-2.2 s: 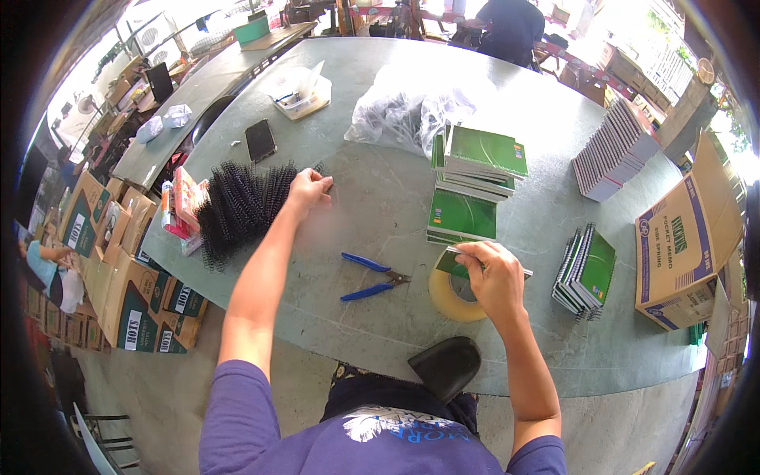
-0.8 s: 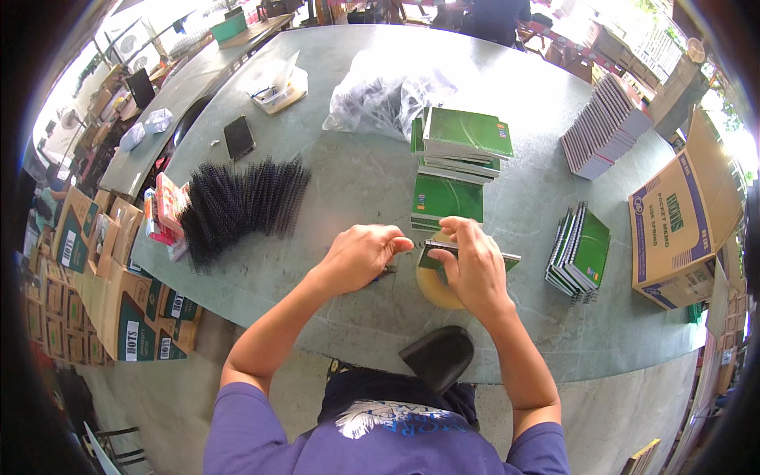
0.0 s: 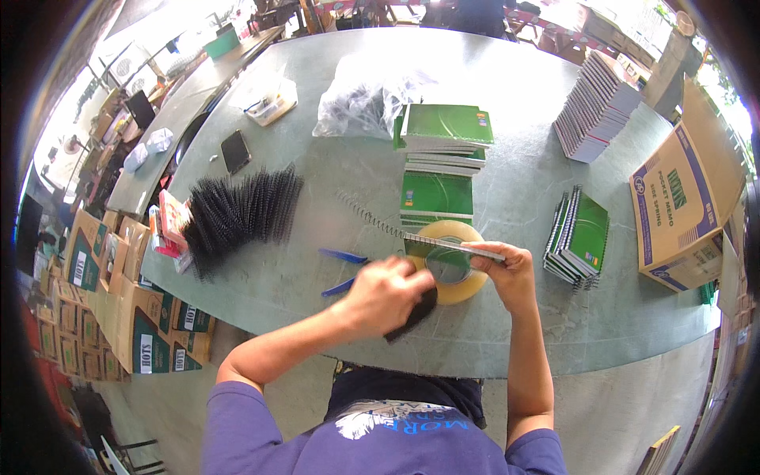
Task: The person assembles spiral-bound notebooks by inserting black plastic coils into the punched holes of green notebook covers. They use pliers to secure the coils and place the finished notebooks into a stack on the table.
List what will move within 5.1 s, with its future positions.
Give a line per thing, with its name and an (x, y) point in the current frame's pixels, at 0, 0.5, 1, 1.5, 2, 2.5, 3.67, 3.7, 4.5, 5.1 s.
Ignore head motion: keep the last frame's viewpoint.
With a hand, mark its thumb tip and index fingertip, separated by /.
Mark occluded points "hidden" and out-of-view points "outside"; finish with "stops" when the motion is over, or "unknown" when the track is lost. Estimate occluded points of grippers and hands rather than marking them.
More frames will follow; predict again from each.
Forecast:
green pocket notebook: (451, 253) (454, 249) (488, 266) (445, 244) (460, 259) (431, 236) (591, 231) stops
black plastic spiral coil: (386, 227) (428, 235) (437, 236) (447, 238) (467, 255) (428, 227) (576, 223) stops
black rubber pad: (414, 311) (435, 286) (467, 268) (446, 356) (437, 354) stops
green pocket notebook: (437, 194) (437, 194) (437, 194) (437, 194) (437, 194) (437, 194) (437, 194) (437, 194) (486, 229) (454, 245)
black plastic spiral coil: hidden hidden hidden hidden hidden hidden hidden hidden (321, 203) (387, 226)
left hand: (409, 277)/(426, 263) (428, 258)/(440, 243) (456, 250)/(469, 230) (453, 329)/(462, 307) (459, 268)/(466, 242) (486, 271)/(495, 263) (396, 213)/(400, 205) (401, 215)/(405, 205) (339, 209)/(335, 207) (385, 238)/(385, 227)
right hand: (472, 261)/(469, 245) (471, 263)/(470, 249) (469, 270)/(464, 252) (463, 261)/(458, 244) (481, 264)/(479, 251) (486, 268)/(484, 260) (594, 234)/(615, 218) (595, 234)/(617, 217) (475, 226)/(475, 211) (426, 236)/(428, 225)

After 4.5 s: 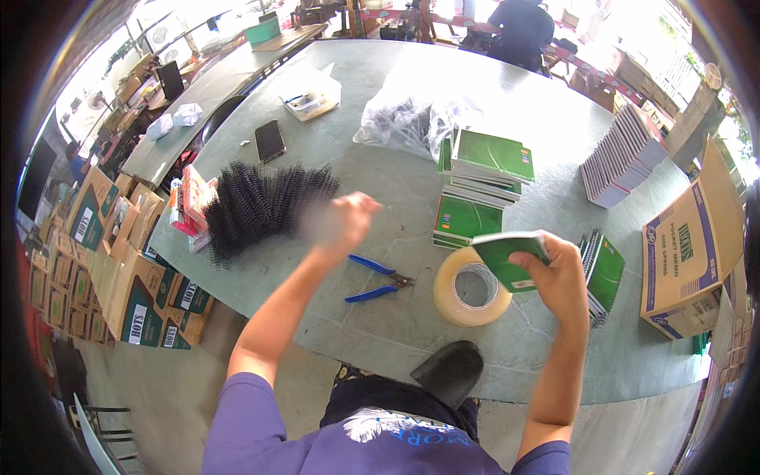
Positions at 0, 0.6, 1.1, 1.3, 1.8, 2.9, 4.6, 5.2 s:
black rubber pad: (449, 372) (449, 372) (449, 372) (449, 372) (449, 372) (449, 372) (449, 372) (436, 264)
green pocket notebook: (513, 259) (479, 269) (479, 269) (483, 277) (482, 278) (482, 274) (486, 264) (484, 271)
black plastic spiral coil: (356, 207) (426, 242) (437, 253) (425, 249) (433, 255) (443, 259) (421, 236) (457, 248)
left hand: (373, 216)/(369, 214) (423, 253)/(424, 242) (439, 252)/(437, 241) (426, 257)/(430, 244) (424, 255)/(426, 252) (442, 259)/(443, 251) (533, 461)/(553, 424) (436, 271)/(454, 251)
right hand: (510, 255)/(512, 241) (462, 257)/(463, 247) (465, 261)/(459, 253) (463, 261)/(459, 253) (453, 263)/(459, 243) (455, 268)/(458, 258) (467, 257)/(472, 245) (492, 277)/(493, 263)

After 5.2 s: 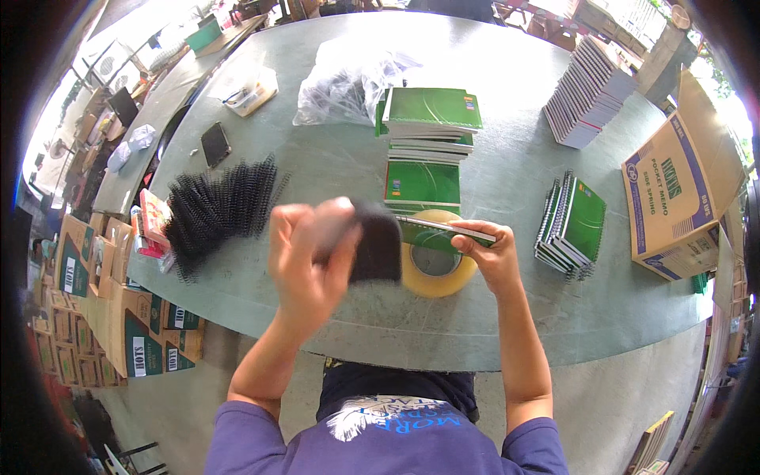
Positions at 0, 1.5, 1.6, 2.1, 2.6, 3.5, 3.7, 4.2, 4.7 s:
black rubber pad: (370, 245) (392, 333) (392, 333) (386, 272) (401, 283) (450, 236) (459, 245) (433, 334) (433, 334)
green pocket notebook: (443, 235) (418, 244) (421, 242) (418, 243) (429, 242) (467, 253) (458, 250) (435, 241) (436, 244)
black plastic spiral coil: (404, 218) (398, 233) (398, 230) (358, 224) (384, 221) hidden hidden (444, 241) (437, 241)
left hand: (376, 251)/(386, 226) (394, 240)/(387, 222) (402, 244)/(393, 220) (381, 264)/(390, 252) (393, 262)/(401, 253) (446, 234)/(458, 219) (455, 237)/(464, 219) (467, 268)/(486, 245) (466, 253)/(472, 242)
right hand: (448, 243)/(447, 226) (427, 246)/(428, 233) (429, 244)/(429, 233) (428, 243)/(429, 235) (446, 252)/(441, 235) (457, 263)/(452, 242) (454, 264)/(449, 240) (462, 260)/(461, 242) (474, 258)/(478, 243)

